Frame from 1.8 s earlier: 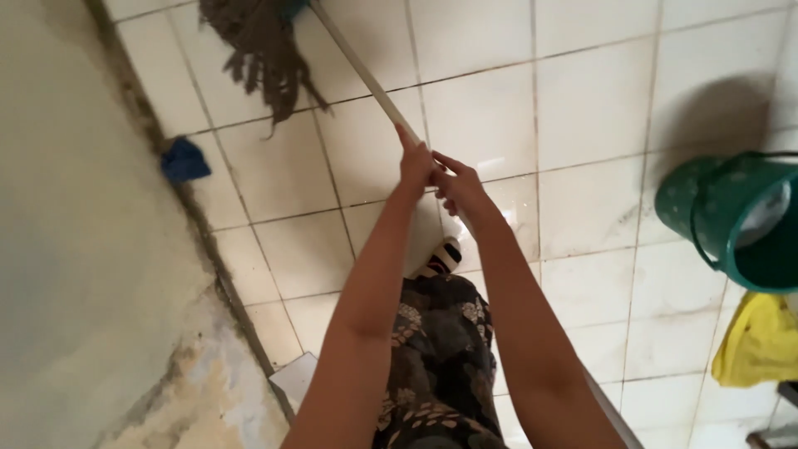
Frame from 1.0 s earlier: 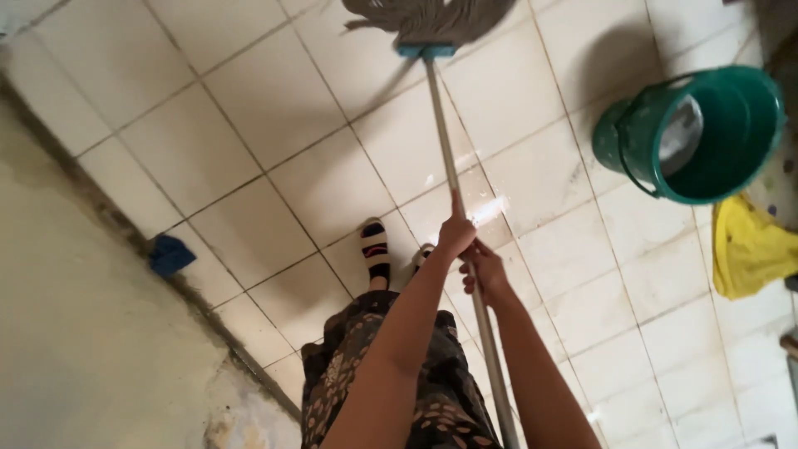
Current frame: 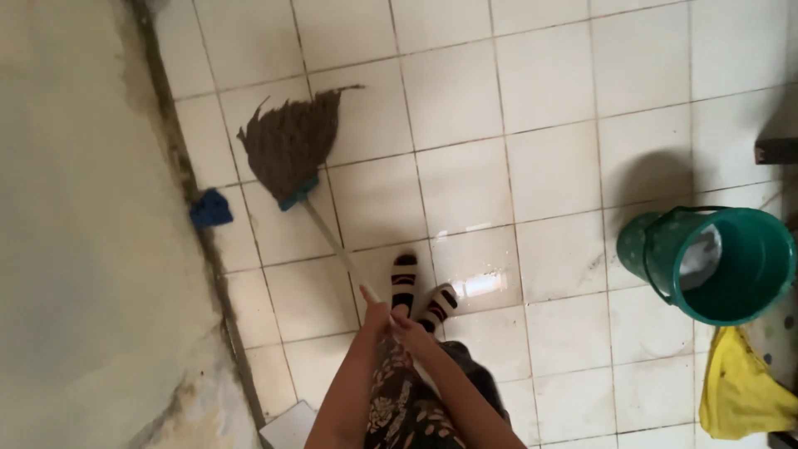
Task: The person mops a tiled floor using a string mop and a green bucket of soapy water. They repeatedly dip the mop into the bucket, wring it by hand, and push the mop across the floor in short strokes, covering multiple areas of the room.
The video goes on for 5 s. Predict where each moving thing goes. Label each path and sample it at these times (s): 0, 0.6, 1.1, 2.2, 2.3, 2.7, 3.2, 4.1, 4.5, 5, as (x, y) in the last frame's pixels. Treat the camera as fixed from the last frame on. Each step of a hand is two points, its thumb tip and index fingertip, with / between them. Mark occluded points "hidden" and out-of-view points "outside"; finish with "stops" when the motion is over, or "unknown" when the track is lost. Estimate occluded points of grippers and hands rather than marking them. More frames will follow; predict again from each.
string mop with teal clamp and long handle: (334, 246) (478, 178) (704, 162) (438, 199) (404, 210) (417, 254) (623, 214) (714, 203) (659, 230) (586, 281)
left hand: (386, 303)/(361, 280) (512, 236)/(485, 208) (693, 231)/(679, 205) (457, 262)/(442, 248) (418, 254)/(406, 257) (445, 313)/(420, 301) (628, 281)/(606, 266) (685, 245)/(679, 222) (623, 275)/(615, 254) (551, 340)/(549, 326)
right hand: (395, 323)/(393, 317) (516, 256)/(513, 244) (690, 257)/(684, 245) (441, 288)/(443, 269) (415, 303)/(413, 284) (459, 354)/(454, 336) (621, 314)/(617, 299) (686, 269)/(687, 260) (622, 291)/(635, 277) (544, 366)/(557, 349)

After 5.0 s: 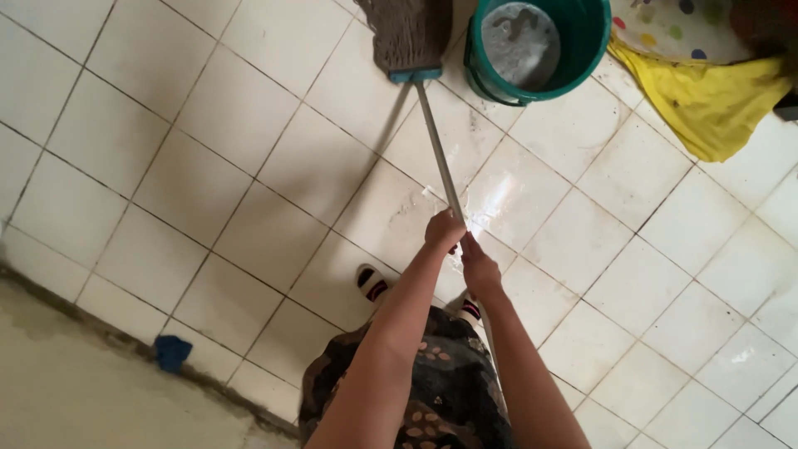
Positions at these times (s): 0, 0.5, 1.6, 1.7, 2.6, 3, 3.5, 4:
string mop with teal clamp and long handle: (440, 156) (473, 240) (364, 210) (381, 225) (238, 272) (278, 333) (252, 342) (106, 332)
left hand: (459, 226)/(458, 214) (509, 304)/(503, 309) (423, 258)/(399, 238) (446, 272)/(423, 255) (309, 282)/(283, 269) (347, 353)/(323, 342) (322, 348)/(301, 343) (133, 336)/(135, 325)
right hand: (461, 254)/(466, 229) (533, 356)/(530, 323) (430, 297)/(426, 273) (458, 313)/(451, 287) (310, 320)/(309, 306) (378, 374)/(362, 353) (352, 368)/(332, 348) (170, 351)/(160, 336)

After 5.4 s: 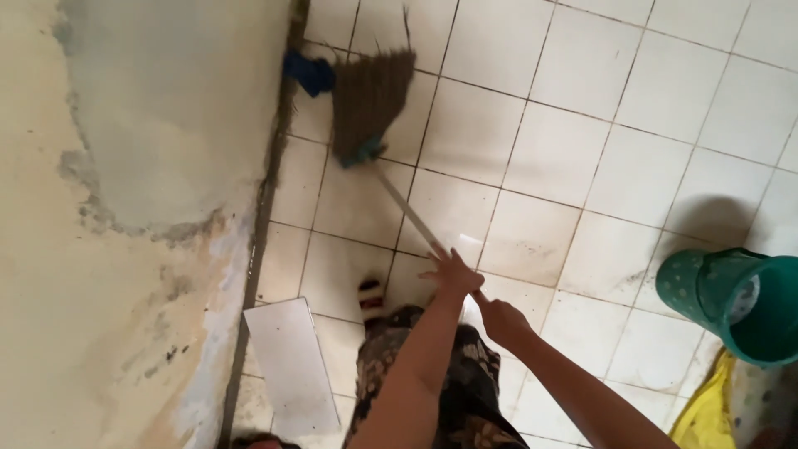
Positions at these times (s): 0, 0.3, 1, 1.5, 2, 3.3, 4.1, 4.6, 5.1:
string mop with teal clamp and long handle: (413, 216) (362, 223) (392, 240) (552, 297) (587, 343) (652, 358) (743, 417) (779, 373) (742, 338)
left hand: (477, 277)/(450, 248) (423, 276)/(397, 245) (437, 303)/(403, 272) (549, 390)/(536, 335) (559, 434)/(559, 394) (680, 349)/(644, 348) (773, 404)/(737, 393) (702, 359)/(696, 356) (666, 319)/(667, 316)
right hand: (490, 317)/(475, 287) (439, 310)/(422, 283) (435, 349)/(440, 327) (543, 424)/(547, 404) (519, 429)/(518, 417) (640, 399)/(616, 400) (744, 443)/(715, 437) (768, 393)/(764, 383) (740, 355)/(732, 344)

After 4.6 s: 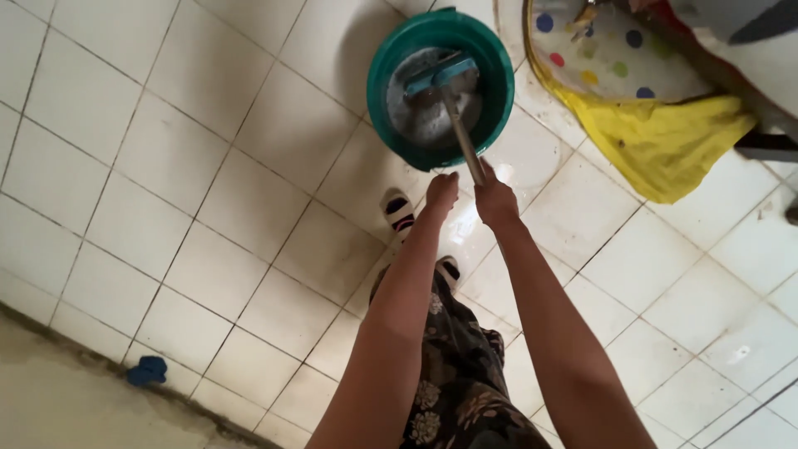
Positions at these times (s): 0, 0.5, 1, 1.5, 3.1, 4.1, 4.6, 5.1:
string mop with teal clamp and long handle: (471, 160) (453, 142) (465, 178) (485, 184) (515, 263) (512, 249) (536, 239) (519, 214)
left hand: (461, 193)/(458, 195) (435, 178)/(432, 174) (426, 150)/(425, 158) (395, 108)/(423, 138) (453, 165)/(454, 157) (450, 144)/(462, 154) (479, 123)/(478, 145) (436, 105)/(438, 122)
right hand: (478, 194)/(483, 174) (462, 163)/(460, 150) (443, 136)/(441, 156) (484, 180)/(475, 197) (439, 101)/(438, 106) (435, 61)/(445, 73) (468, 81)/(478, 81) (480, 125)/(470, 110)

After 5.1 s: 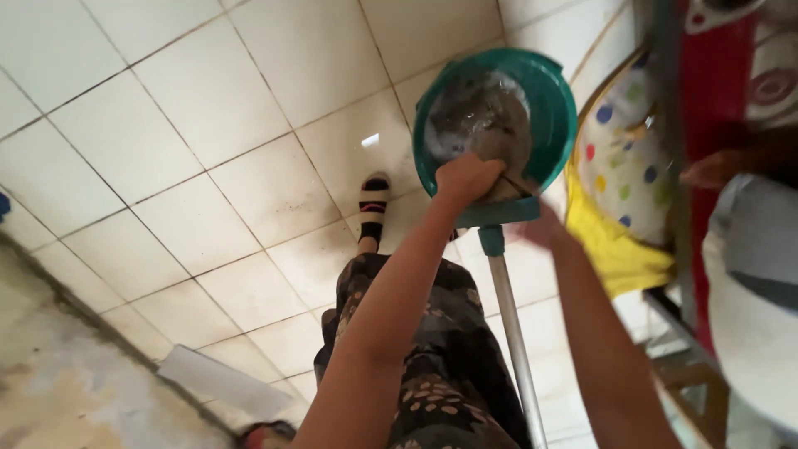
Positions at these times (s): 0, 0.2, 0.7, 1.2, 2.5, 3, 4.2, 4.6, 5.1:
string mop with teal clamp and long handle: (507, 312) (488, 293) (325, 171) (271, 217) (163, 247) (125, 320) (112, 286) (1, 261) outside
left hand: (499, 165)/(484, 170) (450, 146)/(436, 157) (166, 127)/(214, 120) (277, 198)/(288, 191) (227, 270)/(226, 265) (203, 326)/(208, 321) (170, 318)/(183, 306) (58, 285)/(68, 269) outside/(1, 216)
right hand: (516, 195)/(517, 176) (492, 242)/(460, 284) (292, 163)/(326, 178) (285, 245)/(298, 247) (227, 309)/(233, 306) (174, 379)/(170, 355) (153, 346)/(167, 325) (49, 304)/(60, 284) outside

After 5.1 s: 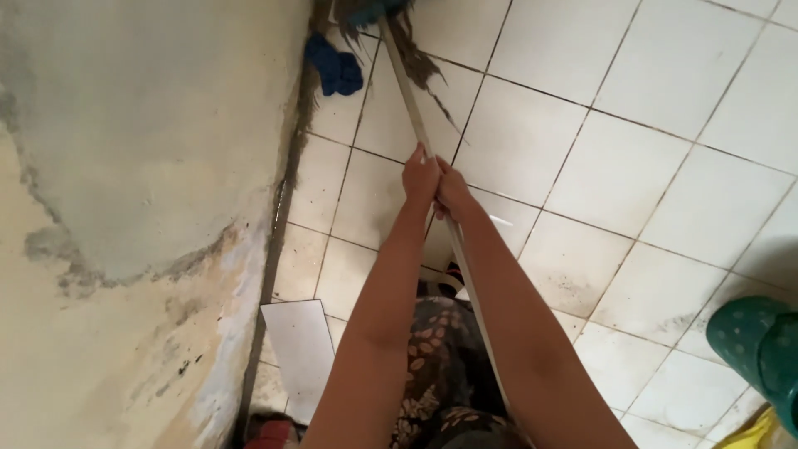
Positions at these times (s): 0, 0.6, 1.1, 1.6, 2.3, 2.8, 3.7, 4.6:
string mop with teal clamp and long handle: (409, 100) (436, 4) (618, 76) (637, 248) (515, 121) (425, 167) (577, 256) (598, 298)
left hand: (431, 157)/(422, 143) (445, 67)/(437, 40) (592, 134)/(591, 102) (595, 305)/(608, 273) (491, 205)/(490, 175) (439, 250)/(429, 223) (579, 342)/(569, 300) (596, 393)/(588, 347)
right hand: (431, 173)/(429, 157) (458, 74)/(455, 50) (594, 139)/(605, 126) (571, 306)/(561, 300) (483, 207)/(486, 199) (446, 263)/(443, 246) (568, 346)/(568, 330) (584, 391)/(579, 376)

